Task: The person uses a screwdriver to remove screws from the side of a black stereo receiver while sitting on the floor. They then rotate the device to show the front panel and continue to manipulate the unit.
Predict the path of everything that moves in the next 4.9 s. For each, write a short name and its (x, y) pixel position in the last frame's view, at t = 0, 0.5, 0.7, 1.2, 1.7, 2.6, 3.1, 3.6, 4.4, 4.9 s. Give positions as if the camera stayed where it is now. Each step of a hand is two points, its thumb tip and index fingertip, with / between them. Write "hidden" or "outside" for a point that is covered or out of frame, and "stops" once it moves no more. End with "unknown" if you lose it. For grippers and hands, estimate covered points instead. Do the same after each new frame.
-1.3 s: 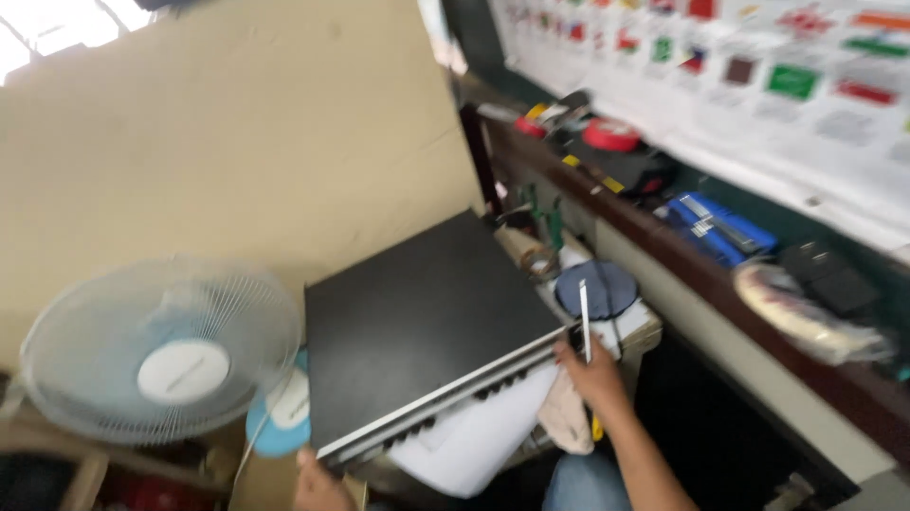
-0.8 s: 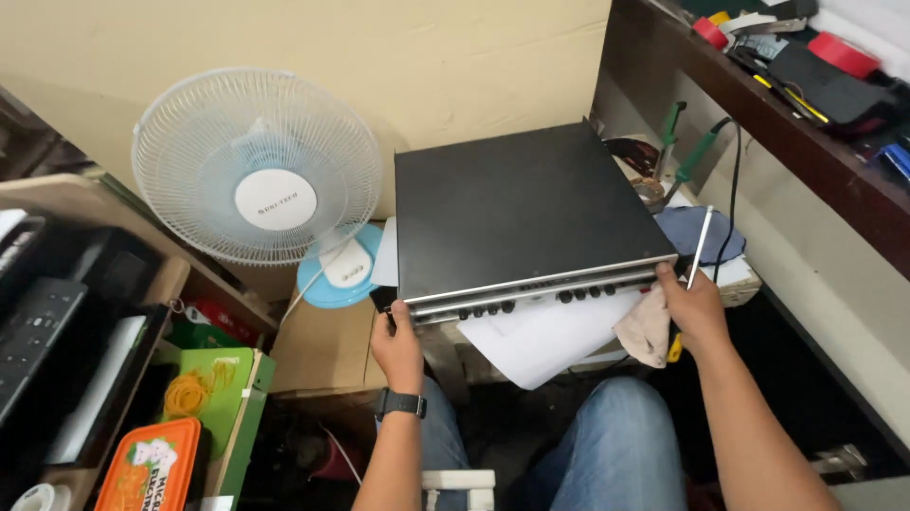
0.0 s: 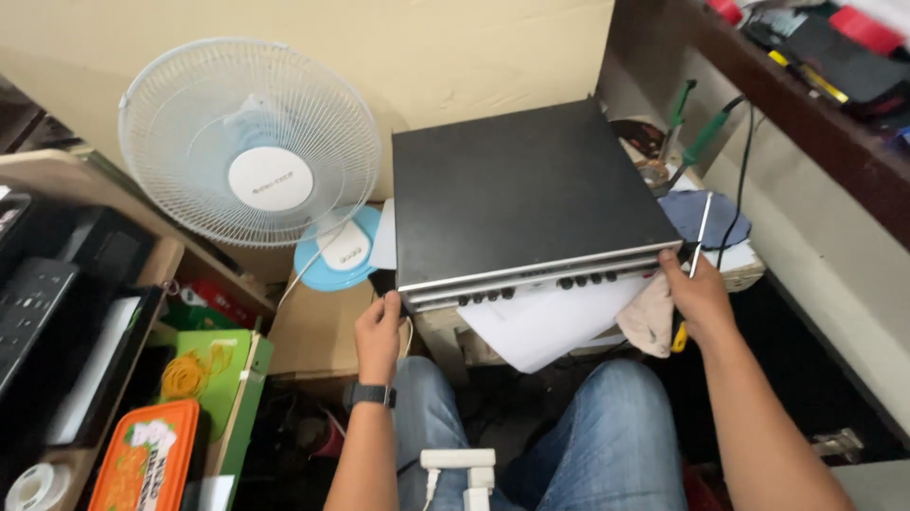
black and silver stereo receiver: (520, 203) (515, 202) (519, 202) (521, 203) (521, 159) (518, 117) (520, 117) (520, 120) (517, 137) (520, 143)
yellow-handled screwdriver: (692, 273) (685, 277) (688, 282) (701, 279) (750, 135) (748, 80) (751, 79) (749, 84) (746, 97) (751, 110)
pale pink cloth: (647, 318) (639, 321) (642, 329) (652, 319) (696, 205) (694, 155) (697, 154) (697, 157) (707, 169) (715, 180)
left hand: (394, 292)/(400, 304) (387, 288)/(398, 296) (391, 292)/(402, 299) (403, 286)/(393, 294) (374, 168)/(369, 210) (365, 117)/(371, 186) (364, 116)/(370, 182) (363, 121)/(364, 179) (368, 137)/(362, 192) (370, 149)/(369, 203)
right hand: (662, 247)/(671, 253) (655, 252)/(669, 253) (657, 255)/(675, 256) (677, 254)/(682, 260) (700, 121)/(714, 141) (696, 71)/(715, 94) (699, 72)/(714, 100) (697, 76)/(714, 102) (695, 96)/(712, 117) (698, 103)/(718, 124)

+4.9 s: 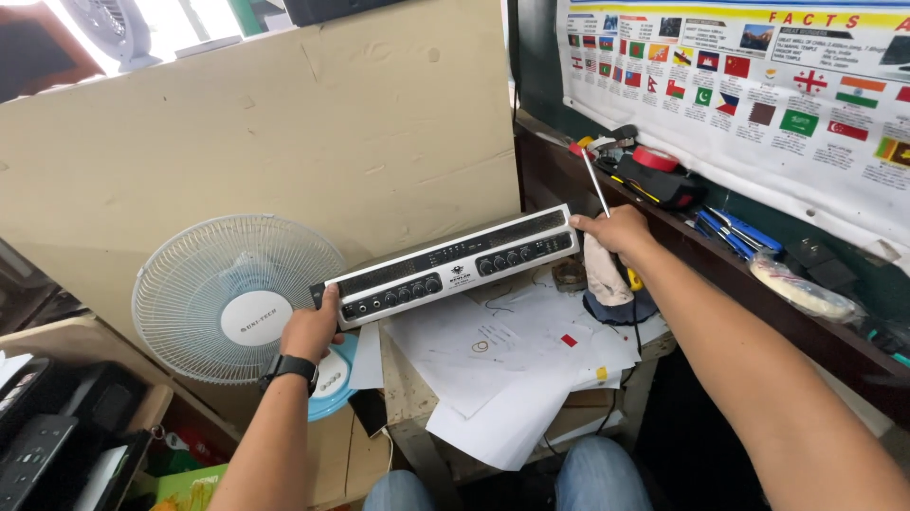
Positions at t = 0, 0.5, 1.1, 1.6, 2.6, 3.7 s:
black and silver stereo receiver: (454, 265) (454, 268) (455, 271) (457, 280) (470, 321) (470, 321)
yellow-handled screwdriver: (610, 220) (610, 227) (611, 231) (614, 241) (668, 389) (570, 434)
pale pink cloth: (604, 271) (603, 281) (603, 283) (605, 293) (625, 434) (464, 463)
left hand: (333, 286)/(336, 330) (335, 292)/(336, 335) (336, 295)/(341, 340) (339, 305)/(340, 346) (373, 463)/(382, 478) (457, 488)/(460, 464)
right hand: (573, 221)/(593, 232) (575, 227)/(594, 241) (576, 233)/(594, 244) (580, 241)/(598, 252) (638, 370)/(636, 375) (536, 439)/(535, 427)

